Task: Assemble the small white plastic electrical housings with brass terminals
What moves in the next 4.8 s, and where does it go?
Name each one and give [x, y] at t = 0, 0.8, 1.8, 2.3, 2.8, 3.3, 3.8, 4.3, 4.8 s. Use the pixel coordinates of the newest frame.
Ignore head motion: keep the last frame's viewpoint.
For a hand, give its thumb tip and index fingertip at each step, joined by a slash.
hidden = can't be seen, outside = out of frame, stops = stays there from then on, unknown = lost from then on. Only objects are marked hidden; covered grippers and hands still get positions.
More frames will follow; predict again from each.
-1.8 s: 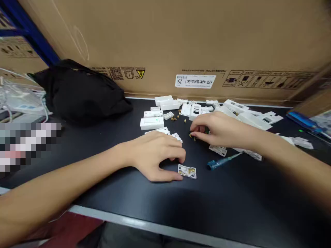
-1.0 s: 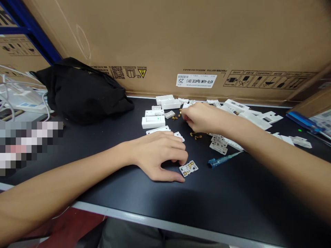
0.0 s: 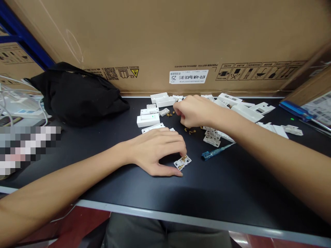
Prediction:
small brass terminal: hidden hidden [186, 145] [185, 157] [185, 158] [184, 158] [184, 158] hidden hidden
left hand: [184, 175]/[183, 160] [188, 150]/[189, 149] [181, 150]/[182, 151] [183, 165]/[180, 161] [182, 166]/[180, 164] stops
right hand: [188, 117]/[184, 117] [198, 147]/[204, 153] [191, 145]/[188, 151] [193, 155]/[189, 164] [190, 154]/[190, 164] [198, 156]/[203, 169] [199, 163]/[201, 172] [201, 161]/[194, 169] [202, 162]/[193, 170]

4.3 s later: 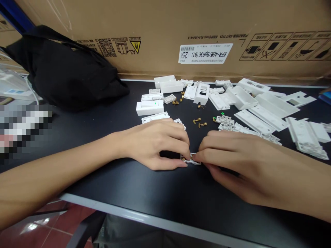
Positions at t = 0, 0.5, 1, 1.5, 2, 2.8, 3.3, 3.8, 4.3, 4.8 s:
small white plastic terminal base: [191, 159] [191, 160] [191, 158] [190, 158] [192, 159] [191, 155] [192, 156] [192, 153] [194, 151] [192, 151]
left hand: [188, 164]/[186, 164] [188, 166]/[187, 164] [186, 162]/[187, 161] [187, 162]/[185, 161] [186, 161]/[183, 160] [187, 160]/[185, 157] [187, 159]/[186, 155] [188, 158]/[187, 153] [186, 151]/[183, 153] [188, 154]/[188, 149]
right hand: [214, 163]/[203, 171] [215, 163]/[201, 171] [213, 162]/[197, 166] [212, 162]/[193, 162] [211, 161]/[201, 168] [209, 161]/[201, 166] [209, 160]/[200, 164] [210, 159]/[198, 161] [211, 158]/[202, 162] [210, 156]/[193, 155]

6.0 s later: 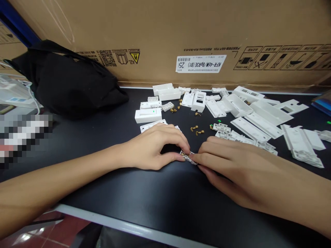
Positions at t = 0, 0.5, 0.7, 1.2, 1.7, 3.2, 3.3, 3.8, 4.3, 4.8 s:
left hand: [187, 158]/[189, 157] [185, 156]/[187, 154] [185, 155]/[186, 154] [185, 156]/[186, 154] [186, 157]/[185, 155] [189, 156]/[188, 152] [190, 156]/[188, 155] [193, 164]/[188, 157] [185, 166]/[182, 160] [183, 164]/[184, 160]
right hand: [206, 165]/[202, 172] [205, 166]/[199, 172] [204, 166]/[198, 171] [205, 166]/[197, 167] [205, 165]/[194, 162] [209, 159]/[203, 166] [208, 158]/[201, 164] [206, 159]/[197, 163] [200, 165]/[191, 166] [200, 165]/[193, 168]

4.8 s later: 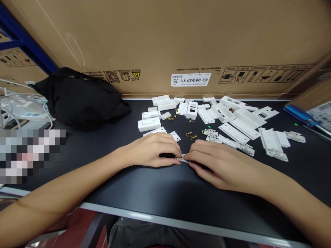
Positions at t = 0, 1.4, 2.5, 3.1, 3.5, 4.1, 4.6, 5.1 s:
small white plastic terminal base: [183, 159] [183, 158] [182, 152] [184, 147] [180, 153] [173, 146] [175, 156] [177, 161]
small brass terminal: hidden hidden hidden [181, 157] [181, 157] [180, 158] [182, 147] [182, 150]
left hand: [180, 164]/[181, 161] [178, 156]/[177, 154] [178, 156]/[176, 156] [176, 149]/[175, 152] [179, 157]/[177, 152] [170, 142]/[177, 141] [175, 160]/[172, 154] [182, 159]/[178, 155]
right hand: [193, 164]/[188, 167] [190, 160]/[185, 159] [191, 158]/[186, 160] [190, 150]/[189, 149] [190, 152]/[189, 152] [186, 158]/[182, 160] [190, 149]/[187, 154] [186, 152]/[181, 156]

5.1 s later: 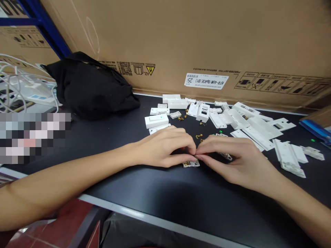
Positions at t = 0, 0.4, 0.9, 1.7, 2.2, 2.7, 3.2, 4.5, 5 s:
small brass terminal: [197, 151] [197, 153] [194, 152] [190, 162] hidden hidden hidden hidden hidden
left hand: [196, 161]/[191, 157] [195, 153]/[197, 156] [193, 153]/[193, 157] [188, 169]/[186, 166] [188, 169]/[188, 168] [188, 169]/[189, 169] [188, 169]/[187, 167] stops
right hand: [200, 155]/[195, 158] [203, 152]/[197, 154] [201, 154]/[197, 156] [199, 160]/[195, 168] [202, 165]/[193, 167] [204, 168]/[195, 171] [202, 169]/[196, 171] stops

